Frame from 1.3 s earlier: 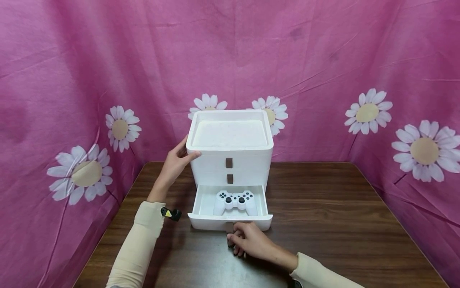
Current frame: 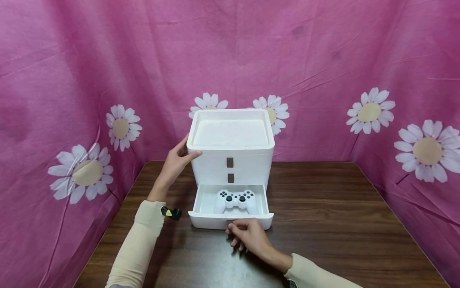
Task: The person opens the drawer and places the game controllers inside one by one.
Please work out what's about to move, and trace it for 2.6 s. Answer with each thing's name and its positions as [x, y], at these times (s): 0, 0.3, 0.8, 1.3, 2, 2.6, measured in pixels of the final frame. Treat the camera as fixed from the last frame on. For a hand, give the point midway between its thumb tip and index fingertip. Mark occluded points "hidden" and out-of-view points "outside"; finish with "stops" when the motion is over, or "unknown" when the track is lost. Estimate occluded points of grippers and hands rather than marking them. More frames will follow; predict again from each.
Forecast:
white plastic drawer with brown tab: [231, 211] [231, 211] [231, 203] [231, 198] [231, 191] [231, 190]
right hand: [232, 231] [231, 230] [234, 216] [234, 205] [234, 195] [234, 194]

